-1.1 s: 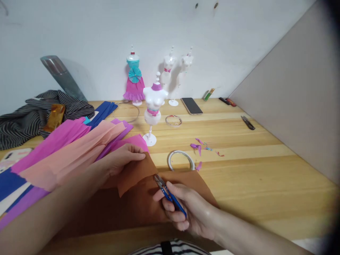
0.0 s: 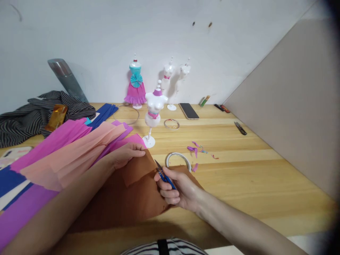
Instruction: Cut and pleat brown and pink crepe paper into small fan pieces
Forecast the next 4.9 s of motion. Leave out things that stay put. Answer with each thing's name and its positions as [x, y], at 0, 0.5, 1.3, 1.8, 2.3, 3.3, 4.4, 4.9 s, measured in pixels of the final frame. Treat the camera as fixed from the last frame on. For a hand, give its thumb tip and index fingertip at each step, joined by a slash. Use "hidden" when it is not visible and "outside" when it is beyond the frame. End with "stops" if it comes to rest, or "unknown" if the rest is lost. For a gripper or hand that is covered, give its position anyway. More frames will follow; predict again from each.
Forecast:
blue thread snips: [165, 176] [165, 177] [164, 177] [164, 178] [163, 175] [162, 175] [158, 171] [159, 171]
small brown crepe paper piece: [139, 168] [138, 170] [137, 169] [136, 169] [136, 170] [136, 171] [134, 173] [133, 173]
left hand: [148, 154]/[148, 157] [148, 155]/[148, 159] [148, 156]/[149, 160] [148, 157]/[148, 160] [148, 157]/[147, 160] [147, 158]/[147, 160] [148, 161]/[149, 164] [147, 161]/[149, 165]
right hand: [161, 167]/[157, 179] [160, 169]/[159, 179] [161, 169]/[161, 179] [160, 170]/[161, 180] [159, 168]/[159, 178] [159, 167]/[160, 177] [155, 163]/[154, 172] [156, 165]/[155, 174]

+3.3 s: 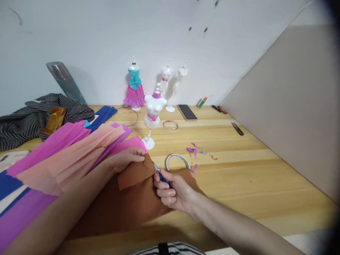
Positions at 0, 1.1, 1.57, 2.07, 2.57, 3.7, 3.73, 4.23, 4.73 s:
blue thread snips: [162, 176] [158, 173] [159, 173] [158, 172] [158, 171] [198, 130] [200, 132] [216, 126] [233, 126]
large brown crepe paper sheet: [131, 204] [131, 206] [132, 205] [132, 205] [132, 206] [143, 199] [143, 201] [139, 204] [52, 153]
small brown crepe paper piece: [136, 173] [134, 176] [133, 175] [132, 176] [132, 176] [166, 148] [168, 148] [179, 144] [189, 154]
left hand: [147, 160]/[147, 162] [148, 163]/[149, 166] [147, 163]/[148, 167] [147, 164]/[147, 166] [146, 164]/[147, 166] [123, 220]/[133, 193] [123, 220]/[133, 193] [126, 205]/[130, 200] [56, 145]/[52, 150]
right hand: [158, 168]/[160, 179] [155, 165]/[153, 174] [156, 166]/[155, 176] [154, 163]/[153, 173] [154, 164]/[156, 173] [174, 139]/[176, 139] [176, 139]/[177, 138] [189, 134]/[190, 134] [201, 133]/[201, 131]

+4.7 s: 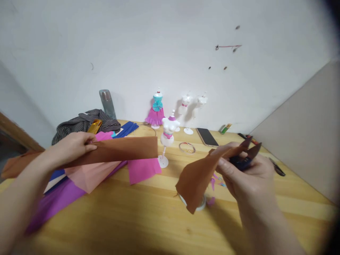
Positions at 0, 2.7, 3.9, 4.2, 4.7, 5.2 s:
blue thread snips: [244, 157] [177, 181] [181, 194] stops
large brown crepe paper sheet: [93, 152] [85, 169] stops
small brown crepe paper piece: [201, 177] [155, 194] [159, 192] [159, 189] [160, 184] [161, 188]
left hand: [96, 146]/[92, 150] [155, 178]/[155, 170] unknown
right hand: [214, 159]/[214, 157] [173, 177]/[177, 179] [166, 190]/[165, 190] [166, 188]/[167, 194] [169, 184]/[174, 190] [170, 183]/[170, 186]

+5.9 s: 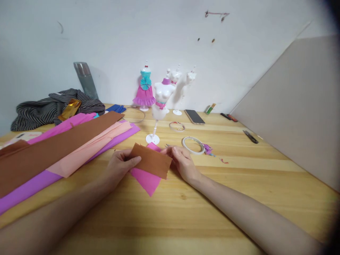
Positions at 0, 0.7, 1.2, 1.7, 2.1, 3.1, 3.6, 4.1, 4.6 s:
small brown crepe paper piece: [151, 161] [160, 141] [151, 168] [151, 161] [152, 166] [156, 161] [135, 185] [139, 188] [144, 173]
small pink crepe paper piece: [148, 178] [148, 178] [148, 178] [148, 178] [148, 178] [148, 178] [148, 178] [155, 157] [148, 144]
left hand: [144, 158]/[145, 159] [133, 147]/[132, 144] [136, 162]/[143, 163] [129, 163]/[137, 169] [130, 166]/[137, 173] [140, 155]/[138, 140] [127, 173]/[134, 151] [130, 171]/[136, 152] [139, 164]/[137, 145]
right hand: [171, 148]/[163, 156] [169, 149]/[176, 154] [158, 164]/[165, 170] [163, 158]/[167, 166] [165, 155]/[164, 162] [170, 152]/[171, 154] [162, 172]/[164, 177] [159, 162]/[159, 167] [165, 153]/[157, 150]

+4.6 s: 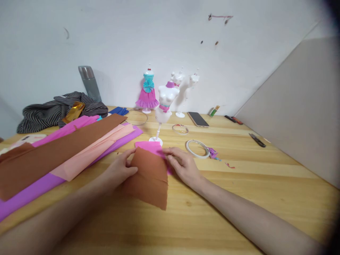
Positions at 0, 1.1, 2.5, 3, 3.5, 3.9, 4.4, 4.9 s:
small brown crepe paper piece: [148, 178] [162, 204] stops
small pink crepe paper piece: [151, 147] [145, 155] [143, 153] [142, 146] [137, 143] [127, 133] [134, 136] [145, 160]
white mini mannequin with purple collar: [166, 104] [166, 104] [168, 98] stops
left hand: [143, 169]/[140, 148] [144, 166]/[144, 171] [134, 160]/[138, 164] [128, 148]/[131, 149] [122, 144]/[122, 146] [115, 139]/[113, 140] [121, 142]/[123, 143] [124, 150]/[131, 149]
right hand: [169, 157]/[161, 153] [158, 182]/[153, 180] [160, 127]/[160, 130] [160, 147]/[151, 145] [155, 155]/[153, 154] [164, 149]/[154, 147] [167, 138]/[159, 135] [154, 158]/[149, 157]

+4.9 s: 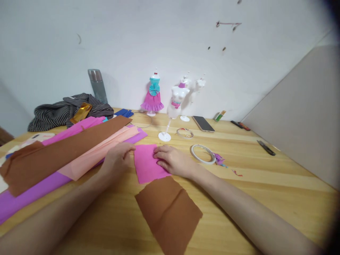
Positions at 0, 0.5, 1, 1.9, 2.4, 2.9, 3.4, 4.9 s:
small brown crepe paper piece: [169, 212] [169, 212] [169, 212] [166, 207] [165, 186] [167, 184] [152, 163] [142, 174]
small pink crepe paper piece: [150, 163] [159, 155] [154, 144] [148, 156] [147, 146] stops
left hand: [129, 152]/[136, 151] [135, 161]/[146, 161] [134, 145]/[138, 143] [139, 158]/[138, 148] [139, 160]/[141, 158] [161, 223]/[154, 209] [145, 171]/[142, 179] [143, 158]/[144, 159]
right hand: [158, 161]/[154, 160] [168, 146]/[167, 149] [167, 145]/[166, 149] [168, 180]/[167, 183] [168, 168]/[166, 166] [179, 177]/[173, 179] [169, 180]/[166, 178] [156, 165]/[161, 164]

